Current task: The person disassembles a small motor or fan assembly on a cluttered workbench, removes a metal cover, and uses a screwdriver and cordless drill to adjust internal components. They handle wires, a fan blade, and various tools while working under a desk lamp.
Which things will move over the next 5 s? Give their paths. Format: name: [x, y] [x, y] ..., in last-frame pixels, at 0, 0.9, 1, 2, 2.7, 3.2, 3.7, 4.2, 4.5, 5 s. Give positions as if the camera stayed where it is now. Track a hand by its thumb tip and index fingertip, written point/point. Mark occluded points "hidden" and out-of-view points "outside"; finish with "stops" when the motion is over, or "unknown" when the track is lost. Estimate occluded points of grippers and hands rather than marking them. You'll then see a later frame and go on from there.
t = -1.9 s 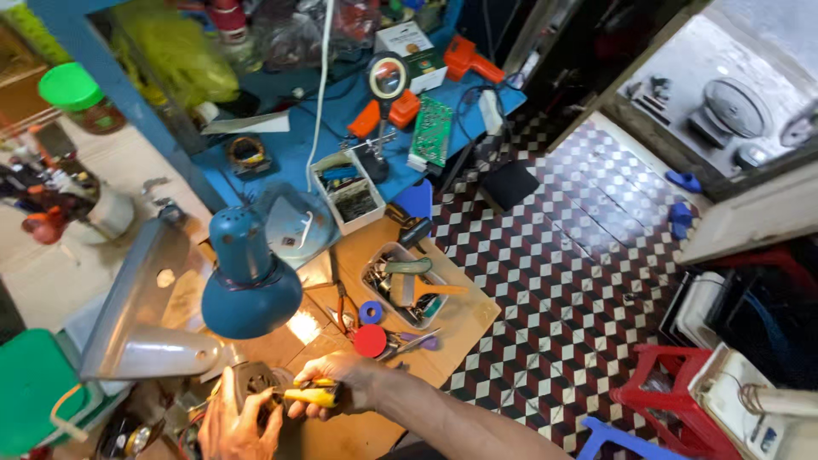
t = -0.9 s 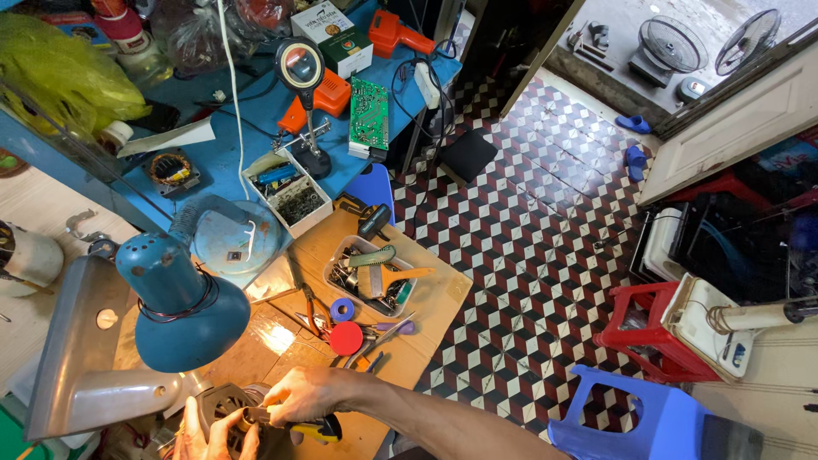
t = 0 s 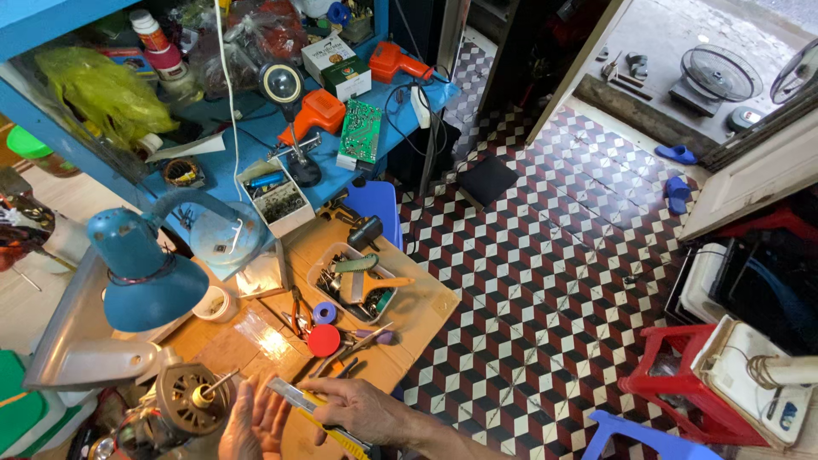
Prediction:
yellow utility knife: [320, 418] outside outside [339, 405] [282, 365] [273, 355] [254, 348] [300, 338] [302, 366] [251, 351]
fan motor with metal shaft: [187, 401] [187, 401] [187, 401] [187, 401] [144, 406] [120, 423] stops
left hand: [241, 395]/[252, 383] [344, 459]/[350, 447] outside/[348, 451] [224, 438]/[221, 426] [192, 395]/[187, 389] [143, 426]/[139, 414] outside outside outside [124, 452]/[68, 427]
right hand: [319, 414]/[303, 387] outside outside [313, 398]/[299, 382] [252, 353]/[248, 347] [242, 357]/[241, 342] [244, 355]/[242, 355] [274, 354]/[277, 350] [265, 362]/[271, 360] [238, 359]/[240, 336]

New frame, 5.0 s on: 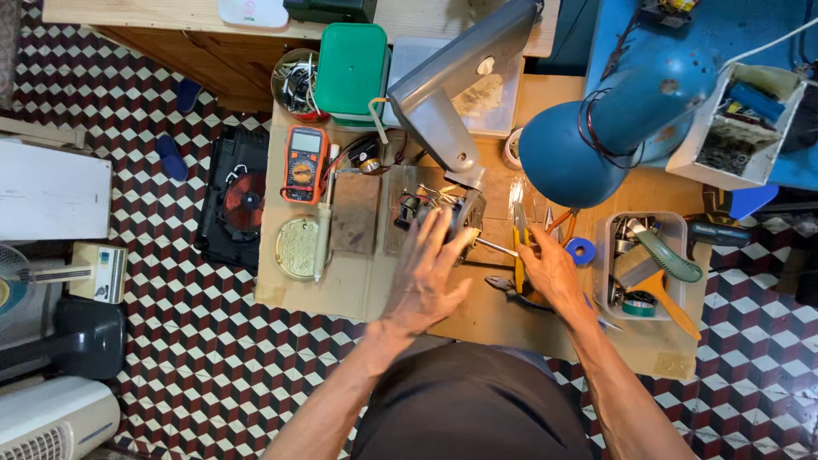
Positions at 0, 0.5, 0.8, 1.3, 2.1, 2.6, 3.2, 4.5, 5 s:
fan motor with metal shaft: [442, 215] [452, 217] [450, 217] [463, 207] [463, 207] [463, 207] [451, 222] stops
yellow and black cordless drill: [718, 215] [718, 215] [718, 215] [718, 215] [747, 229] outside [619, 339] [612, 332] [609, 330]
left hand: [460, 269]/[458, 223] [489, 243]/[487, 213] [488, 243]/[485, 208] [437, 260]/[422, 225] [451, 283]/[419, 267] [457, 270]/[455, 259] [478, 255]/[463, 222] [469, 245]/[462, 226] [466, 244]/[458, 219]
right hand: [520, 246]/[530, 226] [527, 287]/[528, 271] [591, 291]/[588, 282] [727, 218]/[736, 215] [709, 237]/[714, 240] [816, 396]/outside [592, 329]/[596, 315] [581, 318]/[573, 301] [580, 314]/[571, 301]

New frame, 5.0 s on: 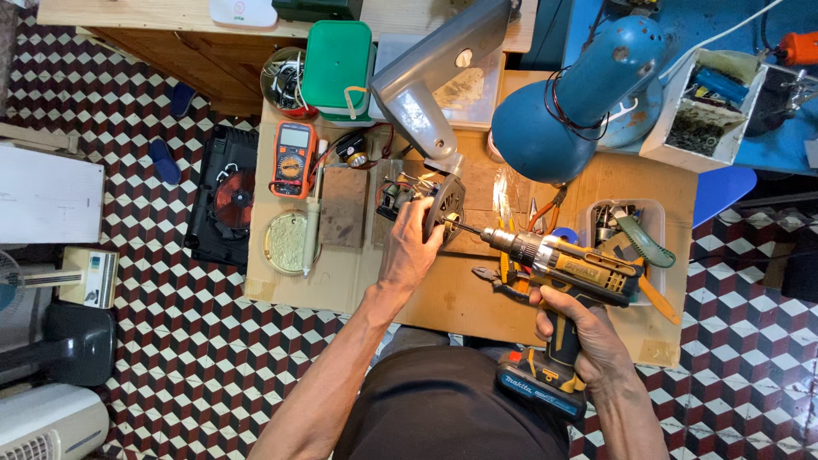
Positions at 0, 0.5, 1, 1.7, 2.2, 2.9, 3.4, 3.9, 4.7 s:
yellow and black cordless drill: [570, 296] [571, 295] [578, 297] [575, 303] [596, 317] [536, 256] [530, 259] stops
left hand: [441, 226]/[433, 201] [445, 227]/[449, 200] [449, 225]/[451, 213] [452, 228]/[454, 218] [456, 218]/[449, 213] [371, 269]/[370, 267] [281, 270]/[282, 269] [281, 248]/[285, 246] [433, 250]/[420, 237]
right hand: [551, 293]/[544, 282] [554, 292]/[547, 280] [557, 293]/[548, 283] [555, 299]/[547, 289] [576, 314]/[569, 297] [528, 256]/[525, 254] [519, 282]/[534, 271] [481, 282]/[489, 273] [468, 237]/[470, 226]

